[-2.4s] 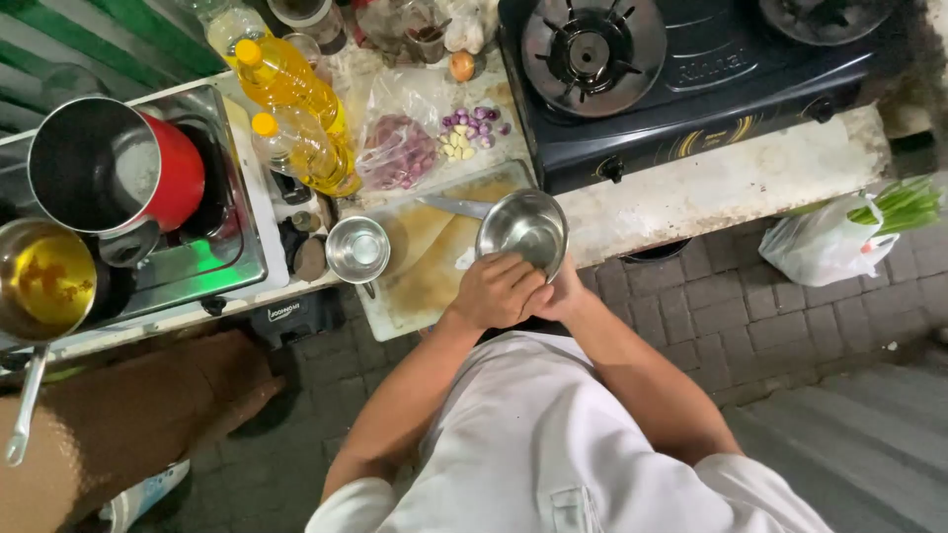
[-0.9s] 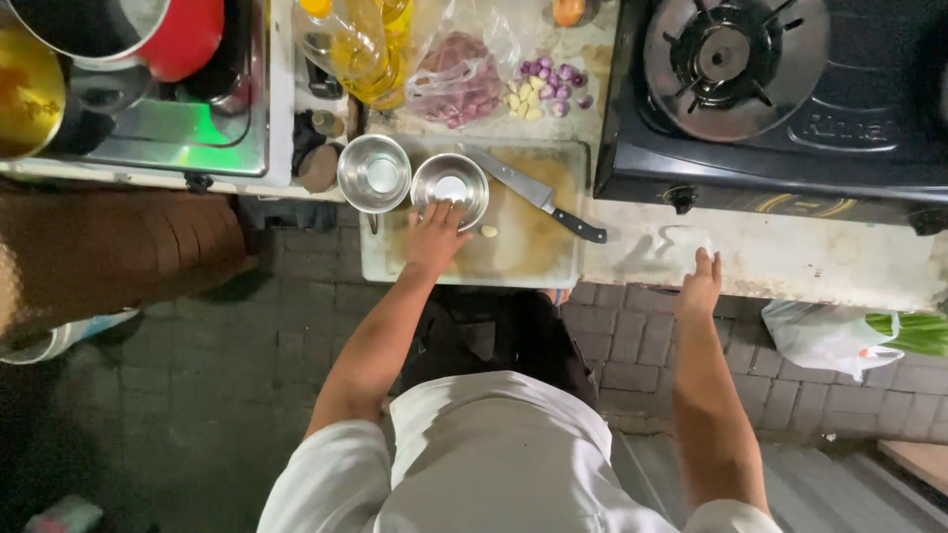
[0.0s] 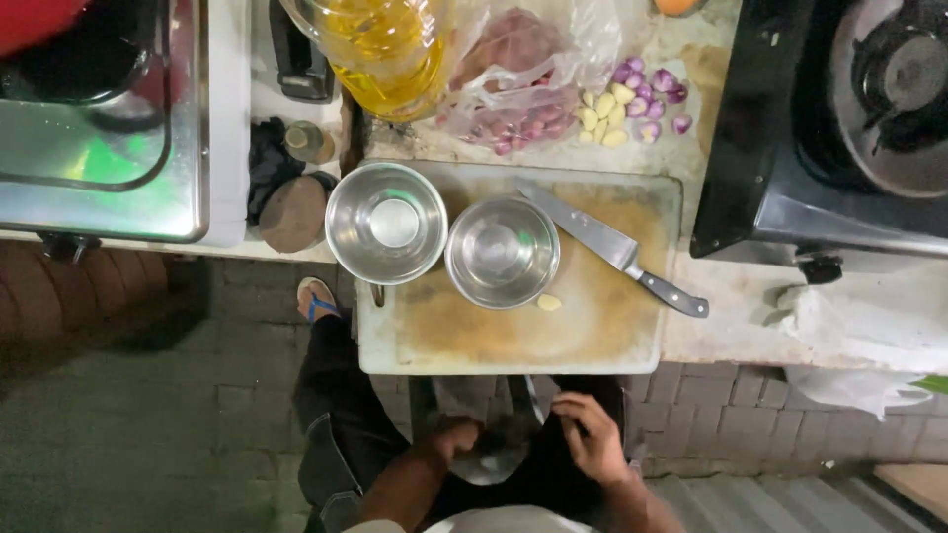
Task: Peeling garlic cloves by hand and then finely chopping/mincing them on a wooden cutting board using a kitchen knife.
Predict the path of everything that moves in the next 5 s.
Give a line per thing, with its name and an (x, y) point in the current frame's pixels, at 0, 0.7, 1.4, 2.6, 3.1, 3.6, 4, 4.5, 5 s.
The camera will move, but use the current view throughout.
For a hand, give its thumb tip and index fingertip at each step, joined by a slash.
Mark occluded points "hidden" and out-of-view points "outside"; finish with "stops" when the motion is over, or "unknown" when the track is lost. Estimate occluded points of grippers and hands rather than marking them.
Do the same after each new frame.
black-handled kitchen knife: (615, 250) (572, 315) (641, 447) (602, 331) (615, 327) (584, 398) (608, 447) (601, 438) (591, 433)
garlic clove: (550, 302) (550, 302) hidden hidden hidden hidden (562, 359) stops
dark glossy stool: (486, 432) (492, 413) (492, 402) stops
left hand: (472, 440)/(477, 442) (493, 426)/(491, 405) (551, 355)/(554, 350) (640, 358)/(657, 330) (639, 324)/(656, 298) (560, 364)/(562, 359) (560, 385)/(559, 357) (562, 373)/(560, 356) (559, 371)/(557, 371)
right hand: (567, 417)/(555, 412) (603, 335)/(611, 316) (618, 450)/(643, 426) (566, 424)/(570, 387) (573, 399)/(569, 361) (563, 420)/(567, 378) (590, 452)/(606, 403) (594, 449)/(602, 405) (589, 441)/(589, 401)

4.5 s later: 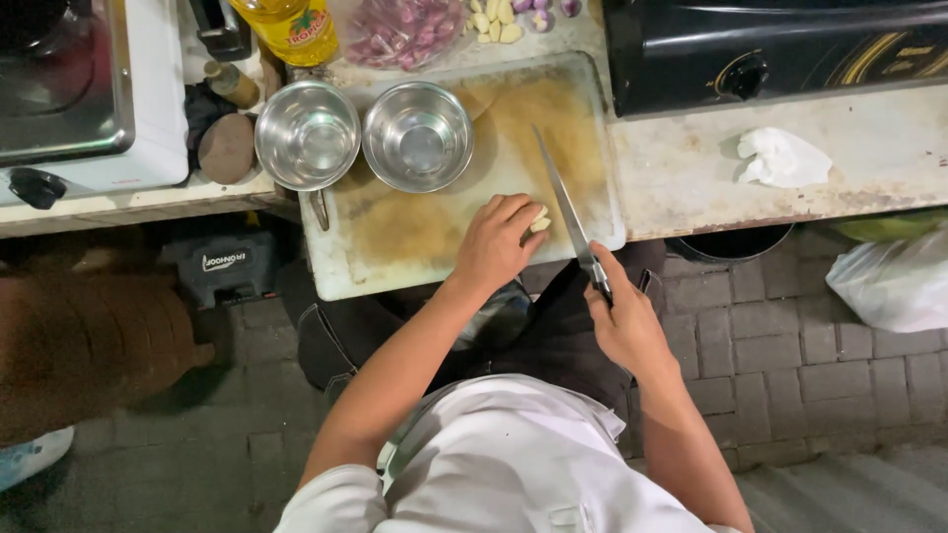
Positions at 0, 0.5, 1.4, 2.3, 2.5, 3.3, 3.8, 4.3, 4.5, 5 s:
black-handled kitchen knife: (576, 230) (560, 228) (544, 198) (536, 193) (533, 181) (531, 183) (528, 187) stops
right hand: (598, 299)/(596, 247) (589, 289)/(578, 244) (570, 266)/(563, 213) (564, 262)/(554, 209) (560, 250)/(550, 196) (557, 239)/(544, 189) (552, 249)/(545, 199) (555, 257)/(546, 204) (551, 246)/(540, 194) (551, 255)/(542, 202)

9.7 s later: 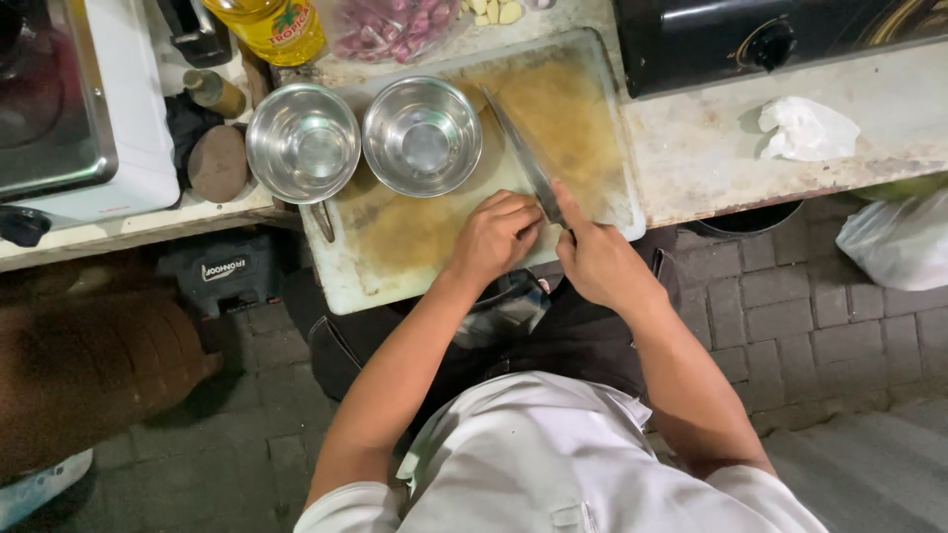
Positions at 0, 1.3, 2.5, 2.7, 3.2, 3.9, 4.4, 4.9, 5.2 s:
black-handled kitchen knife: (539, 182) (535, 187) (542, 199) (539, 192) (536, 191) (536, 190) (536, 194) (539, 186) (574, 192)
right hand: (569, 239)/(556, 183) (562, 252)/(551, 195) (570, 265)/(557, 204) (566, 248)/(552, 192) (560, 245)/(549, 192) (565, 248)/(553, 195) (561, 255)/(552, 199) (565, 247)/(555, 194) (614, 253)/(592, 198)

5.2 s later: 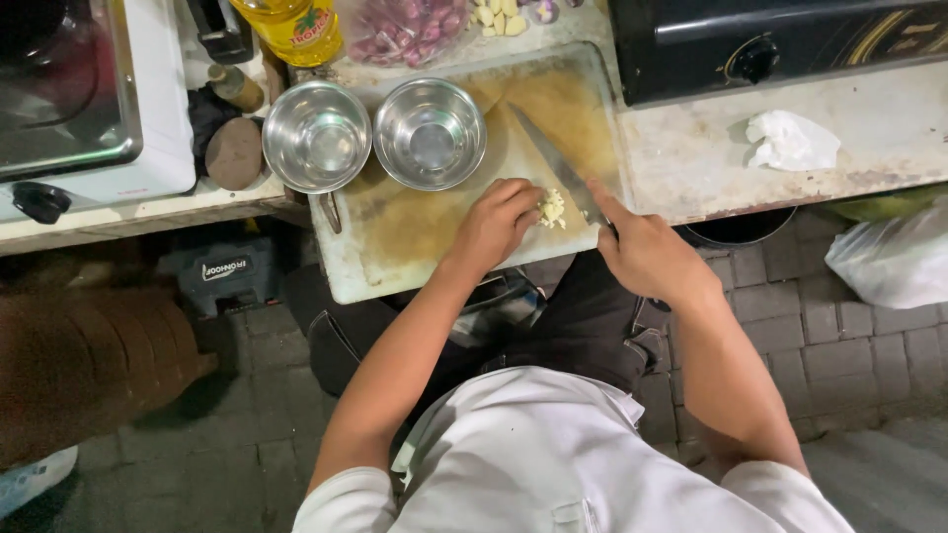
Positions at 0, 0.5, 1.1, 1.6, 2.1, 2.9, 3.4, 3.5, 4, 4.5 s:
black-handled kitchen knife: (573, 185) (561, 187) (558, 190) (544, 180) (549, 189) (550, 184) (535, 187) stops
garlic clove: (551, 209) (552, 216) (548, 214) (544, 214) (544, 217) (543, 210) (539, 218) (538, 218) (533, 221) (535, 226)
left hand: (537, 210)/(543, 199) (545, 215)/(555, 200) (535, 218)/(536, 215) (540, 214)/(534, 219) (535, 215)/(538, 213) (529, 217)/(533, 210) (529, 215)/(530, 220) stops
right hand: (610, 242)/(590, 193) (581, 253)/(577, 201) (583, 246)/(573, 193) (565, 244)/(563, 193) (573, 252)/(569, 199) (570, 242)/(563, 189) (554, 246)/(550, 196) (555, 240)/(550, 187) (548, 250)/(546, 201) (547, 251)/(546, 199)

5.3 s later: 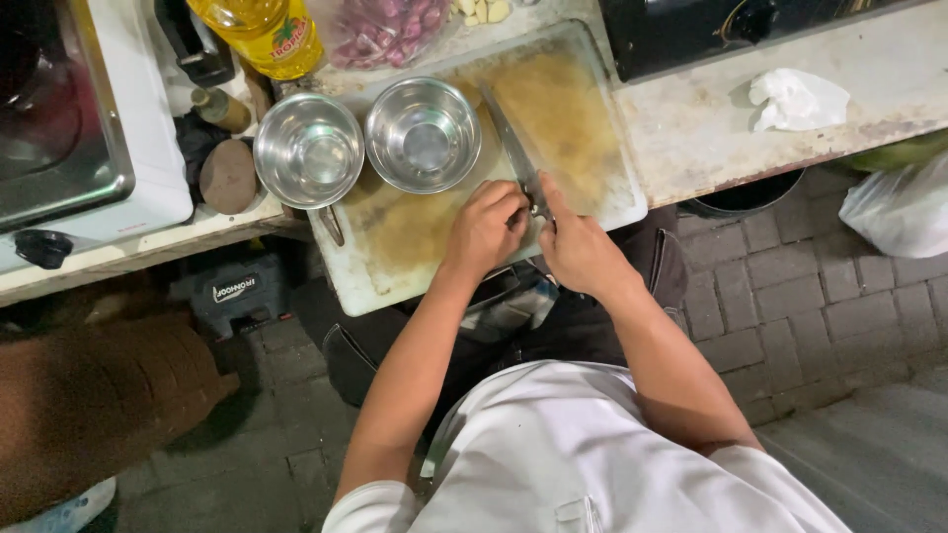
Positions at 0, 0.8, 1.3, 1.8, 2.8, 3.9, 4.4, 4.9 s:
black-handled kitchen knife: (526, 172) (546, 185) (538, 188) (557, 181) (540, 182) (531, 177) (563, 167) (542, 188)
left hand: (525, 210)/(526, 207) (526, 203)/(523, 202) (522, 230)/(520, 212) (530, 199)/(530, 199) (530, 197)/(529, 198) (526, 211)/(523, 207) stops
right hand: (551, 230)/(543, 177) (581, 241)/(567, 188) (561, 250)/(555, 197) (598, 233)/(578, 185) (574, 247)/(561, 189) (560, 233)/(550, 178) (594, 221)/(576, 167) (574, 249)/(560, 190)

